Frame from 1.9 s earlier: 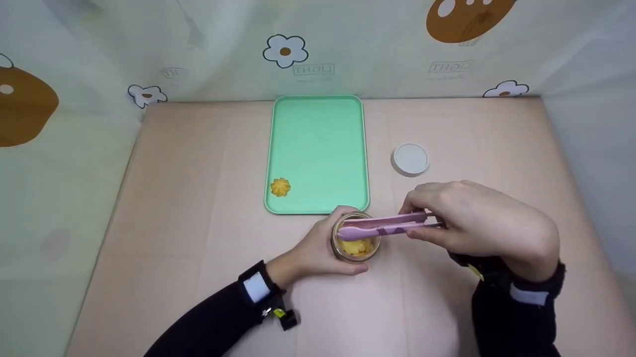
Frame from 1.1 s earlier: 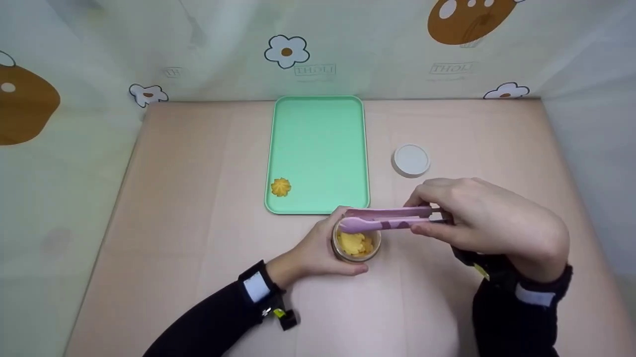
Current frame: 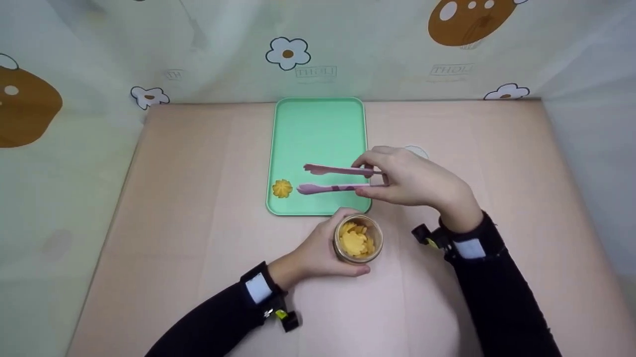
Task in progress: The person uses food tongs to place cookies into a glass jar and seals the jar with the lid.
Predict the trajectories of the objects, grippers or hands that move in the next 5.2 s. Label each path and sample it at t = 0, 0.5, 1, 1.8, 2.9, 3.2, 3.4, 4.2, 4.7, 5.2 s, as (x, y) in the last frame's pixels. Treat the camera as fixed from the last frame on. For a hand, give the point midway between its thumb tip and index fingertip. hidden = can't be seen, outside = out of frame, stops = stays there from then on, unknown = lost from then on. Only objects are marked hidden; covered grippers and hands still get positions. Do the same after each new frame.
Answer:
pink food tongs: (359, 179) (327, 174) (322, 177) (340, 164) (346, 167) (347, 167) (347, 166) (347, 166) (352, 164) (365, 157)
yellow flower-shaped cookie: (282, 188) (282, 188) (282, 188) (293, 173) (311, 172) (312, 173) (314, 173) (315, 172) (314, 170) (321, 162)
right hand: (351, 186) (319, 177) (314, 180) (331, 169) (336, 172) (337, 172) (338, 171) (340, 170) (345, 167) (358, 162)

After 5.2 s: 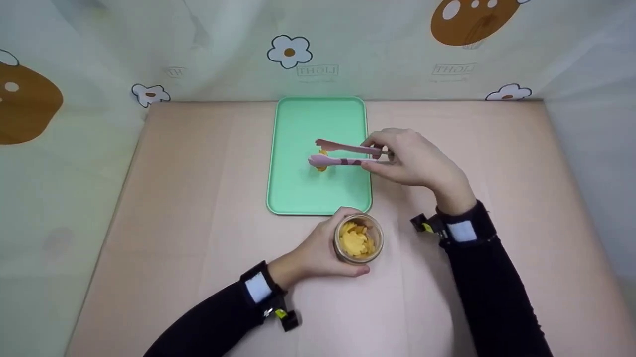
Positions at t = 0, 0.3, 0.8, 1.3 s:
pink food tongs: (366, 156) (395, 159) (429, 206) (424, 222)
yellow flower-shaped cookie: (322, 161) (339, 163) (362, 214) (366, 231)
right hand: (359, 161) (389, 166) (425, 213) (419, 231)

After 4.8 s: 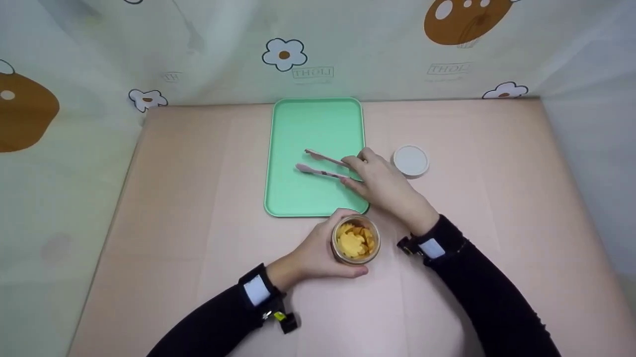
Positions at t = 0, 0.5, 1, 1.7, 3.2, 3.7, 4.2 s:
white round jar lid: (410, 161) (410, 161) (409, 161) (407, 161) (363, 231) (357, 241) (355, 240)
right hand: (338, 173) (335, 179) (376, 154) (391, 167) (347, 242) (341, 253) (337, 252)

